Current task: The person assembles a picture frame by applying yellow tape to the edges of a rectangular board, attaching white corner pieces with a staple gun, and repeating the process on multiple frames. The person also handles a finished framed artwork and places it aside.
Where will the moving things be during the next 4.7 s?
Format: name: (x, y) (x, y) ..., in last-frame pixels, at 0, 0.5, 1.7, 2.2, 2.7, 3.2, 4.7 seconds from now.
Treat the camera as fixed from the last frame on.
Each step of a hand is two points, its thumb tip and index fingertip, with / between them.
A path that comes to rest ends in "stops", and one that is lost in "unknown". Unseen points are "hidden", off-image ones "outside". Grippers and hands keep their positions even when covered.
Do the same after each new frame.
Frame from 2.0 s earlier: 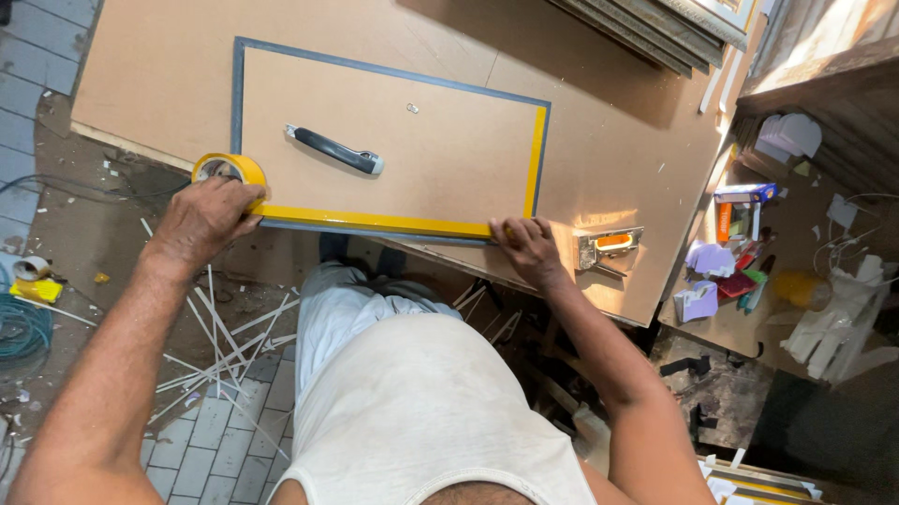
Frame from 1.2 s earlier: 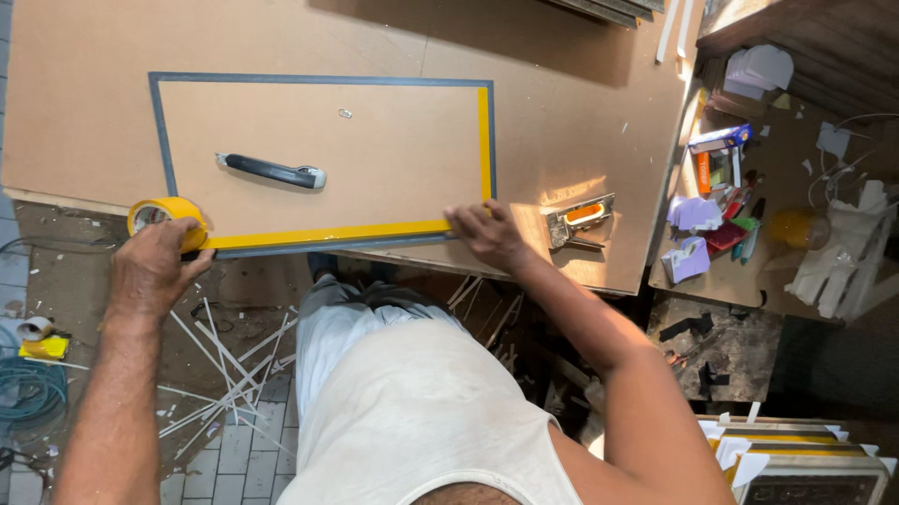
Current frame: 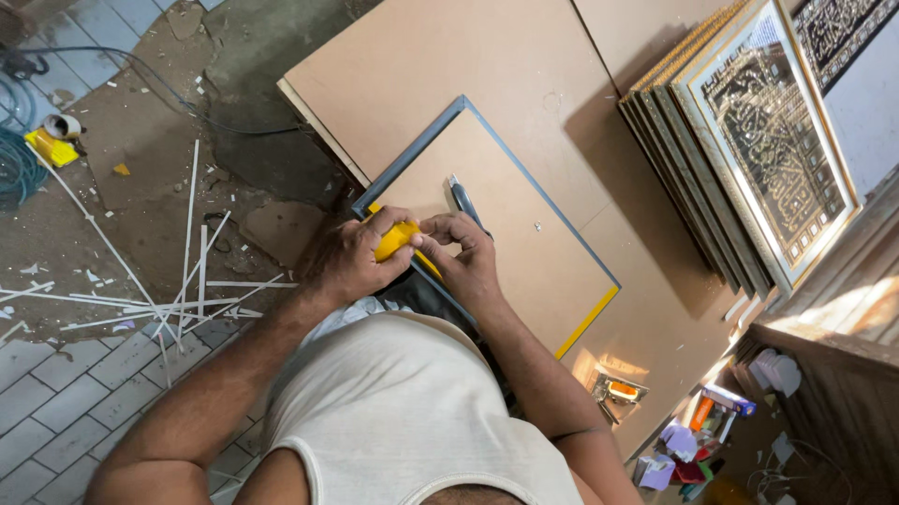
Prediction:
yellow tape roll: (395, 240) (335, 234) (350, 198) (346, 200) (343, 202) (343, 202) (338, 182)
black utility knife: (465, 205) (465, 205) (465, 205) (463, 188) (400, 224) (396, 229) (475, 224)
left hand: (410, 247)/(405, 222) (369, 225)/(354, 206) (385, 176)/(380, 186) (380, 183)/(369, 196) (372, 189)/(362, 195) (368, 191)/(361, 189) (383, 164)/(351, 142)
right hand: (418, 240)/(424, 231) (476, 124)/(486, 131) (454, 88)/(486, 62) (420, 191)/(465, 145) (398, 234)/(394, 204) (393, 239)/(389, 209) (411, 141)/(418, 129)

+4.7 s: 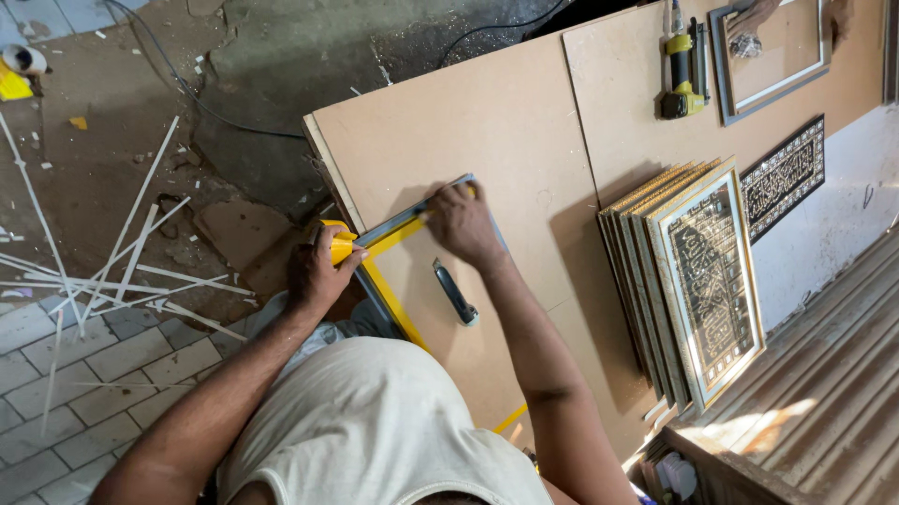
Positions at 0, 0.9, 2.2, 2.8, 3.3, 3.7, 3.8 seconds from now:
yellow tape roll: (336, 243) (470, 314) (510, 253) (513, 251) (509, 166) (487, 170) (488, 170)
left hand: (384, 236)/(359, 209) (471, 335)/(475, 312) (506, 250)/(505, 244) (510, 248)/(505, 243) (505, 194)/(501, 186) (479, 182)/(483, 178) (480, 182)/(483, 178)
right hand: (413, 217)/(421, 205) (476, 322)/(485, 325) (599, 390)/(598, 398) (549, 332)/(599, 351) (558, 323)/(607, 354) stops

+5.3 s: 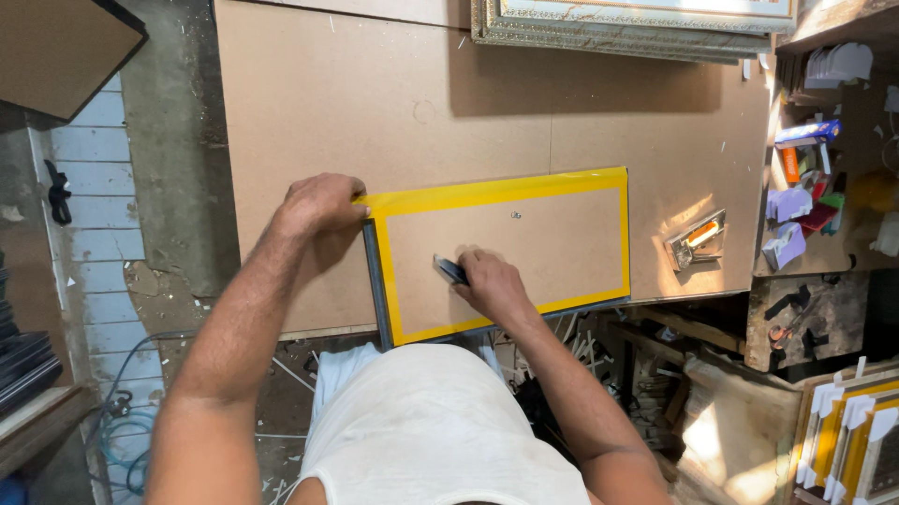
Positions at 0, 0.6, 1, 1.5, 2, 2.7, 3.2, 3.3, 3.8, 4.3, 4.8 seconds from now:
picture frame with brown backing and grey border: (499, 255) (499, 255) (499, 255) (499, 255) (499, 255) (499, 255) (499, 255) (499, 255) (491, 264) (505, 260) (518, 262)
yellow tape roll: (357, 201) (358, 202) (351, 199) (305, 189) (313, 190) stops
black utility knife: (452, 271) (377, 242) (392, 271) (426, 268) (458, 265) (458, 265) (458, 265) (458, 265) (534, 240) (696, 146) (696, 146)
left hand: (367, 214)/(361, 201) (370, 213)/(364, 197) (352, 208)/(348, 196) (360, 194)/(364, 160) (443, 202)/(441, 192) (444, 187)/(434, 187) (436, 192)/(429, 190) (436, 195)/(429, 190) (609, 262)/(573, 236) (608, 329)/(621, 268) (610, 320)/(634, 283)
right hand: (446, 285)/(457, 261) (363, 240)/(385, 237) (377, 265)/(397, 263) (412, 237)/(411, 203) (542, 201)/(544, 178) (526, 186)/(526, 180) (564, 186)/(572, 182) (639, 175)/(643, 175) (786, 257)/(790, 258) (827, 215)/(859, 207) (860, 212)/(861, 207)

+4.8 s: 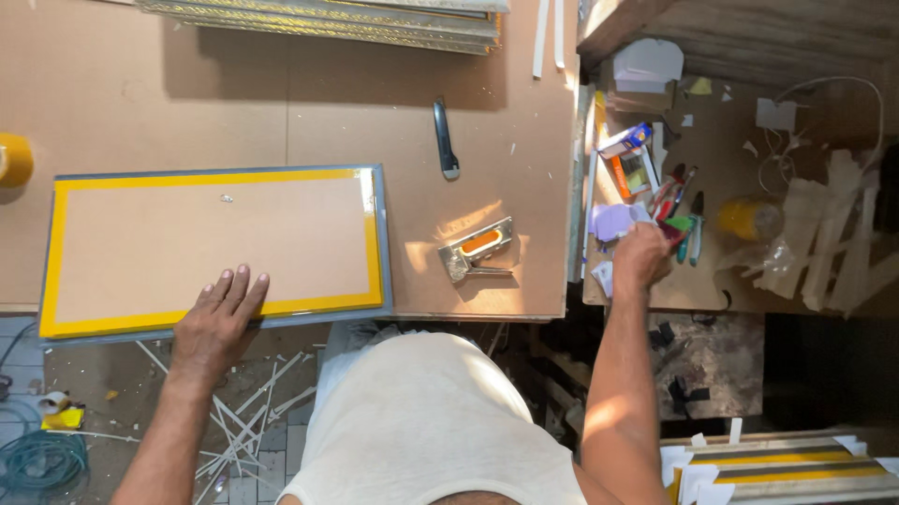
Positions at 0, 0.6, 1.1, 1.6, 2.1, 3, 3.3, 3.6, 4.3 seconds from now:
picture frame with brown backing and grey border: (218, 251) (123, 199) (131, 191) (119, 190) (111, 236) (182, 265) (174, 266) (177, 266) (169, 270)
metal and orange staple gun: (478, 251) (478, 251) (478, 251) (478, 251) (478, 251) (478, 251) (478, 255) (440, 268) (403, 269)
white paper corner piece: hidden (410, 181) (354, 160) (351, 160) (332, 227) (357, 247) stops
left hand: (258, 317)/(263, 272) (341, 196)/(328, 164) (335, 162)/(329, 130) (331, 168)/(332, 146) (283, 245)/(289, 199) (355, 276)/(357, 241) (361, 265)/(355, 247) (361, 264)/(355, 245) (356, 267)/(352, 238)
right hand: (629, 221)/(633, 216) (436, 204)/(447, 197) (378, 175)/(387, 168) (369, 172)/(390, 159) (343, 234)/(360, 219) (367, 260)/(356, 250) (437, 281)/(445, 245) (412, 279)/(424, 270) (361, 272)/(391, 268)

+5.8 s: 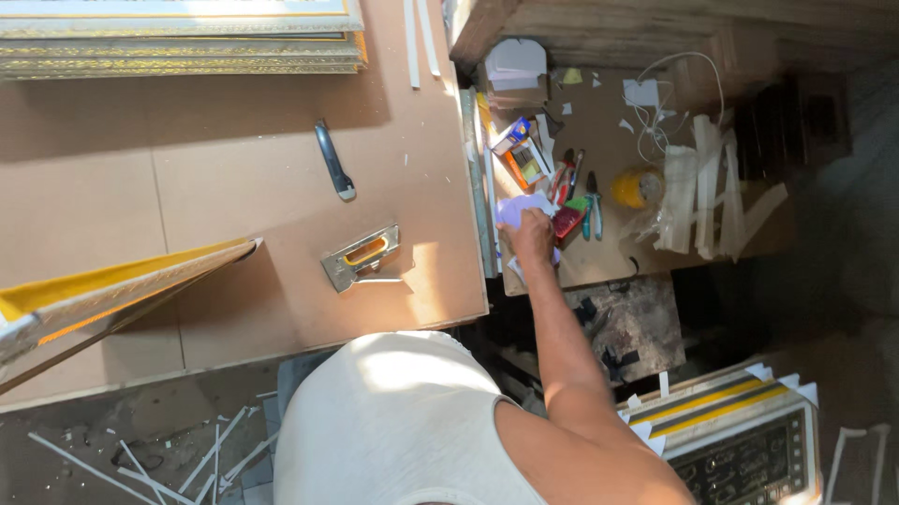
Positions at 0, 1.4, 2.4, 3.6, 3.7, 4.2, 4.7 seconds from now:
picture frame with brown backing and grey border: (98, 302) outside (114, 390) (101, 348) (101, 348) (101, 348) (63, 356)
metal and orange staple gun: (361, 260) (361, 260) (361, 260) (351, 295) (346, 298) (356, 289) (390, 248)
white paper corner piece: (253, 245) hidden (51, 223) hidden hidden hidden outside
white paper corner piece: hidden outside (307, 399) (297, 313) (297, 313) (297, 313) (295, 300)
left hand: (75, 349)/(44, 343) outside outside/(182, 433) (315, 315)/(292, 305) (312, 317)/(292, 305) (296, 321)/(256, 301) (122, 401)/(49, 426)
right hand: (494, 220)/(519, 211) (122, 195)/(136, 148) (319, 379)/(316, 371) (341, 315)/(353, 304) (333, 318)/(351, 307) (338, 307)/(349, 297) (313, 333)/(284, 317)

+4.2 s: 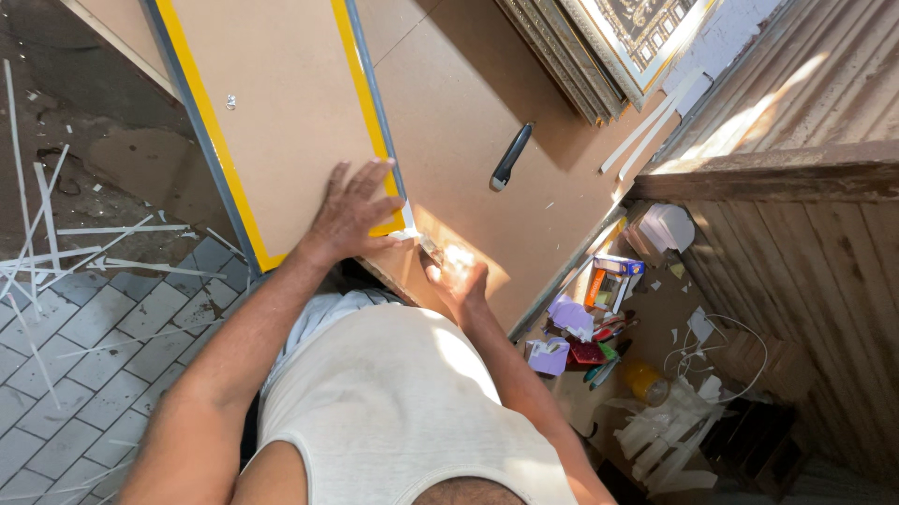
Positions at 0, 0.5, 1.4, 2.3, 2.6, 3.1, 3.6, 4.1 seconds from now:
picture frame with brown backing and grey border: (281, 98) (266, 81) (372, 119) (320, 10) (318, 0) (312, 2) (256, 17) (246, 77)
metal and orange staple gun: (431, 251) (482, 251) stops
white paper corner piece: (407, 229) (427, 221) (469, 206) hidden hidden hidden hidden (436, 66)
white paper corner piece: hidden hidden hidden (488, 156) (492, 161) (487, 159) (444, 201) (412, 195)
left hand: (402, 233)/(397, 191) (259, 154)/(200, 114) (389, 158)/(371, 130) (493, 153)/(518, 119) (490, 146)/(505, 132) (474, 156)/(495, 139) (324, 128)/(365, 80) (284, 175)/(338, 147)
right hand: (420, 252)/(434, 255) (392, 251)/(392, 220) (575, 311)/(585, 315) (478, 180)/(492, 182) (476, 176)/(490, 178) (475, 171)/(500, 170) (437, 211)/(462, 207) (411, 212)/(410, 202)

